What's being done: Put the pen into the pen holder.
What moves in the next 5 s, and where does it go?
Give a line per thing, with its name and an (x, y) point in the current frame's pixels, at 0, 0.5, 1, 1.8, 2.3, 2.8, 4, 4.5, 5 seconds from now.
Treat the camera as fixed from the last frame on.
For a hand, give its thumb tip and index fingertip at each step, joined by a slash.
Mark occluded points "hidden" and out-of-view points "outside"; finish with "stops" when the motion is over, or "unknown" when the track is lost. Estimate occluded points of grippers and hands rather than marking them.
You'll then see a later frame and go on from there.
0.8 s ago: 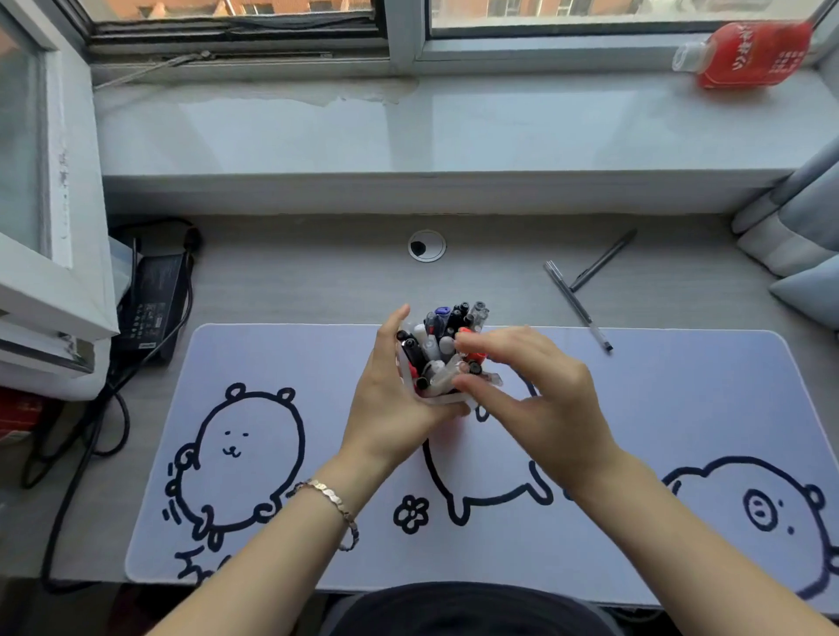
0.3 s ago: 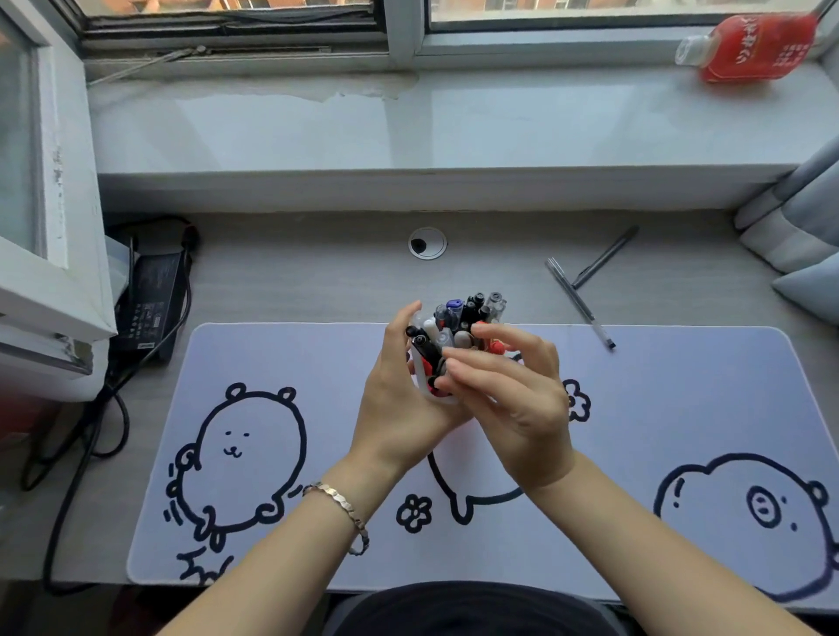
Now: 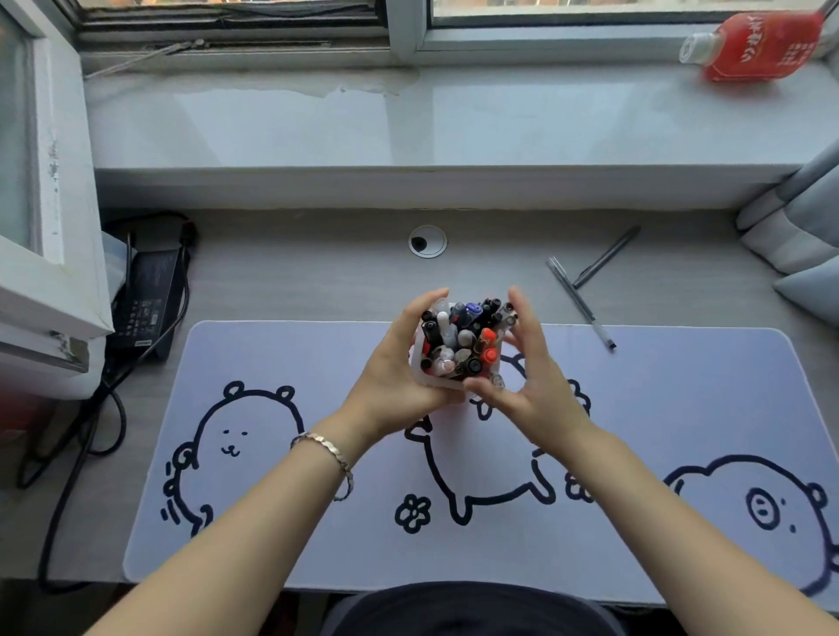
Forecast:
white pen holder full of pens: (461, 349) (451, 358) (458, 353) (460, 359) (462, 355) (461, 345) (444, 355) (329, 250) (334, 270)
clear gel pen with black tip: (581, 304) (581, 304) (570, 286) (523, 314) hidden hidden hidden hidden hidden
dark gray pen: (607, 257) (607, 257) (607, 257) (607, 257) (607, 257) (587, 253) hidden hidden hidden
left hand: (471, 398)/(453, 299) (435, 326)/(442, 289) (476, 336)/(480, 291) (478, 330)/(483, 315) (476, 362)/(473, 297) (481, 366)/(479, 302) (459, 400)/(441, 283) (344, 277)/(307, 190) (344, 282)/(290, 181)
right hand: (455, 376)/(491, 290) (466, 305)/(450, 280) (563, 295)/(575, 284) (518, 309)/(540, 262) (535, 292)/(530, 263) (579, 275)/(582, 267) (444, 367)/(457, 339) (493, 344)/(488, 343) (505, 331)/(504, 328)

